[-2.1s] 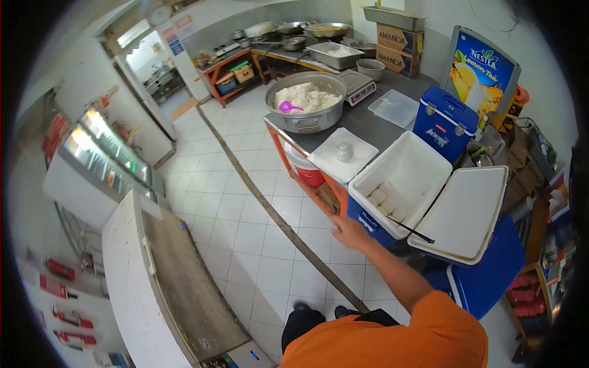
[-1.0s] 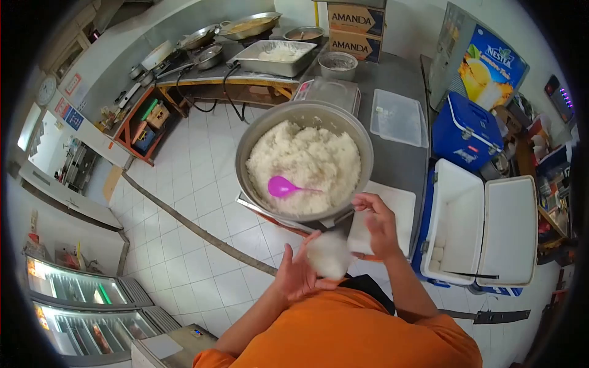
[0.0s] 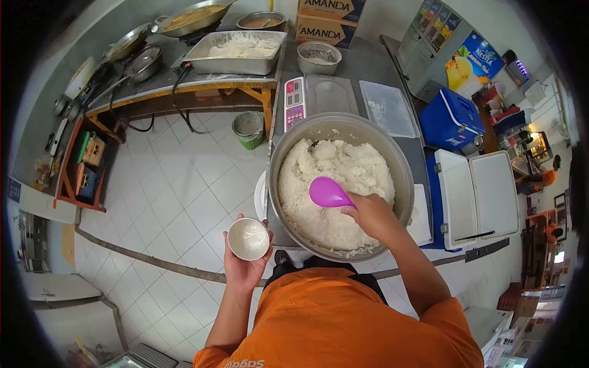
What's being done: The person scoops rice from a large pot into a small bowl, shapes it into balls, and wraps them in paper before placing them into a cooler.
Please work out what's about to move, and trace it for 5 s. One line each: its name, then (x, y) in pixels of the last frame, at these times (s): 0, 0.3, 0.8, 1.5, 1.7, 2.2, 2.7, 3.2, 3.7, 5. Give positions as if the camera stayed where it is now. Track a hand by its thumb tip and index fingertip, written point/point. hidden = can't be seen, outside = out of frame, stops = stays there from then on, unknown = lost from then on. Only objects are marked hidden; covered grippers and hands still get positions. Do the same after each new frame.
small white bowl: (248, 239) (250, 227) (277, 205) (285, 190) (282, 194) (316, 206) (333, 213) (330, 203) (432, 190) (409, 165)
purple plastic rice spoon: (332, 194) (304, 197) (331, 223) (311, 213) (310, 221) (344, 205) (336, 207) (332, 203) (337, 231) (337, 231)
molded rice ball: hidden hidden hidden hidden hidden hidden hidden hidden (425, 190) (409, 165)
left hand: (230, 232)/(242, 214) (224, 223)/(246, 214) (270, 199)/(273, 186) (266, 180)/(295, 178) (262, 183)/(291, 179) (309, 198)/(318, 190) (327, 192)/(336, 190) (325, 195)/(324, 186) (436, 205)/(424, 190) (426, 237)/(423, 218)
right hand: (348, 206)/(348, 200) (321, 215)/(323, 204) (346, 229)/(348, 230) (339, 227)/(332, 212) (336, 229)/(334, 224) (362, 226)/(356, 212) (364, 232)/(364, 209) (364, 218)/(357, 211) (441, 205)/(453, 162) (424, 197)/(423, 190)

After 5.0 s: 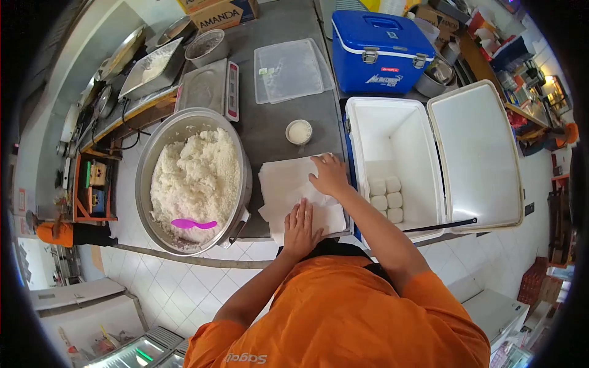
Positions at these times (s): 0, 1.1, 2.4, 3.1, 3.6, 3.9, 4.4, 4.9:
small white bowl: (298, 132) (298, 132) (298, 132) (299, 132) (295, 193) (295, 196) (130, 215) (127, 238)
molded rice ball: (311, 189) (301, 202) (314, 177) (379, 166) (378, 168) (378, 168) hidden hidden
white wrapping paper sheet: (299, 193) (301, 200) (314, 178) (379, 166) (378, 168) (378, 168) hidden hidden
molded rice ball: (298, 132) (298, 132) (298, 132) (301, 131) (300, 154) (300, 169) (299, 196) (299, 196)
left hand: (320, 230)/(309, 205) (307, 223)/(305, 209) (312, 191)/(310, 185) (316, 140)/(276, 119) (307, 200)/(294, 169) (298, 208)/(294, 182) (115, 240)/(131, 224) (116, 256)/(115, 233)
right hand: (315, 174)/(315, 164) (302, 205)/(301, 195) (315, 179)/(322, 181) (374, 167)/(379, 165) (377, 159)/(380, 152) (383, 140)/(385, 134) (194, 231)/(195, 226) (178, 231)/(180, 227)

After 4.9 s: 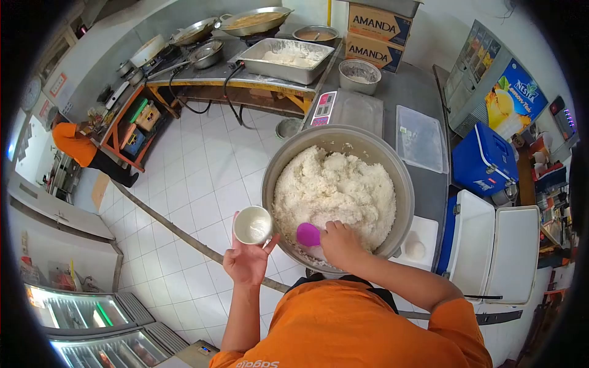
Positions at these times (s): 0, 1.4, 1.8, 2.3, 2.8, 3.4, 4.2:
small white bowl: (253, 225) (326, 237) (308, 220) (288, 226) (324, 230) (287, 214) (326, 227)
purple plastic rice spoon: (309, 235) (359, 227) (353, 239) (341, 246) (325, 228) (332, 228) (326, 225)
left hand: (240, 246)/(240, 212) (311, 227)/(318, 217) (294, 216)/(313, 208) (270, 221)/(283, 208) (310, 219)/(324, 214) (271, 210)/(279, 201) (316, 213)/(324, 210)
right hand: (326, 245)/(328, 241) (367, 241)/(370, 242) (377, 249)/(379, 247) (358, 255)/(360, 253) (348, 254)/(349, 240) (352, 239)/(353, 237) (350, 252)/(348, 231)

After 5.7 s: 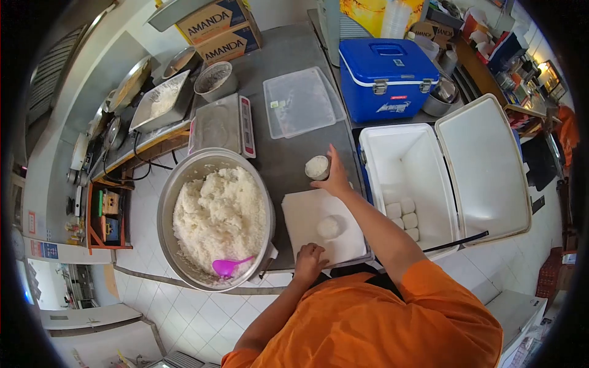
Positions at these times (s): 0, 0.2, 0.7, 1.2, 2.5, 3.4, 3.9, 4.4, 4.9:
small white bowl: (318, 167) (324, 169) (324, 169) (324, 169) (324, 169) (324, 169) (325, 168) (314, 230) (311, 254)
molded rice ball: (329, 227) (329, 227) (329, 227) hidden (331, 221) (374, 217) (405, 191) (404, 192) hidden
white wrapping paper sheet: (323, 225) (324, 224) (327, 228) (324, 220) (331, 221) (373, 217) (405, 191) (404, 192) hidden
molded rice ball: (317, 167) (324, 168) (324, 168) (324, 168) (324, 168) (324, 168) (324, 168) (327, 194) (331, 222)
left hand: (326, 257)/(323, 253) (324, 258)/(322, 253) (349, 260)/(342, 242) (343, 254)/(336, 231) (315, 229)/(314, 223) (356, 202)/(361, 200) (337, 174)/(304, 157) (323, 235)/(310, 210) (320, 269)/(296, 238)
right hand: (314, 179)/(333, 144) (336, 210)/(347, 185) (348, 229)/(355, 223) (338, 197)/(346, 187) (344, 223)/(345, 222) (378, 228)/(379, 217) (402, 190)/(401, 188) (399, 187)/(398, 174) (386, 178)/(385, 168)

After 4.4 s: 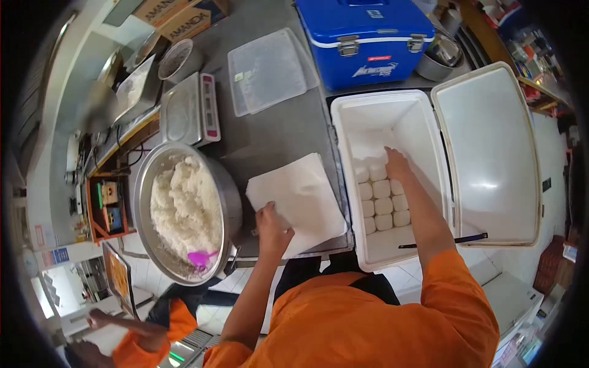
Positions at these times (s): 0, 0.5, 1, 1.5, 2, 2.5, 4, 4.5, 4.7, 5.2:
small white bowl: (279, 222) (270, 253) (148, 275) (152, 269) (153, 263) (151, 268) (147, 264) (166, 264) (161, 261) (154, 259)
purple plastic rice spoon: (201, 259) (201, 259) (197, 259) (181, 258) (193, 253) (212, 250) (190, 269) (150, 272) (151, 252) (181, 246)
molded rice ball: (294, 179) (300, 209) stops
left hand: (290, 227)/(271, 201) (276, 273)/(247, 241) (142, 293)/(133, 272) (144, 289)/(141, 263) (148, 285)/(142, 257) (135, 281)/(137, 261) (132, 273)/(136, 260) (146, 269)/(152, 257) (142, 267)/(148, 254) (139, 267)/(140, 254)
right hand: (387, 164)/(387, 148) (349, 174)/(347, 161) (203, 260)/(209, 256) (189, 266)/(190, 257) (202, 268)/(205, 260) (216, 253)/(223, 250) (192, 267)/(195, 264) (158, 280)/(150, 268) (159, 272)/(162, 264) (192, 254)/(190, 246)

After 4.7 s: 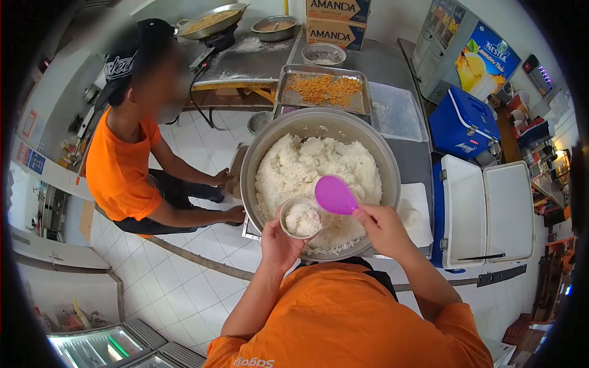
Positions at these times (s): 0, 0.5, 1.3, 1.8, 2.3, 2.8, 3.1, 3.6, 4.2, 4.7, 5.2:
small white bowl: (301, 219) (278, 216) (306, 217) (310, 204) (302, 213) (303, 208) (303, 209) (294, 212) (261, 220) (399, 197) (411, 167)
purple plastic rice spoon: (337, 196) (338, 210) (320, 202) (319, 196) (299, 204) (307, 200) (301, 204) (294, 209) (321, 235) stops
left hand: (279, 216)/(298, 202) (258, 216)/(267, 199) (288, 207)/(300, 201) (289, 197)/(297, 187) (309, 212)/(290, 199) (310, 210)/(290, 194) (299, 215)/(296, 197) (291, 219)/(276, 201) (233, 223)/(254, 201) (334, 229)/(319, 211) (419, 256)/(419, 247)
right hand: (355, 220)/(351, 214) (363, 219)/(359, 210) (341, 224)/(331, 208) (345, 217)/(337, 187) (316, 230)/(307, 217) (327, 219)/(318, 205) (323, 215)/(313, 209) (319, 228)/(310, 231) (317, 250)/(318, 226) (385, 223)/(426, 170) (403, 176)/(424, 154)

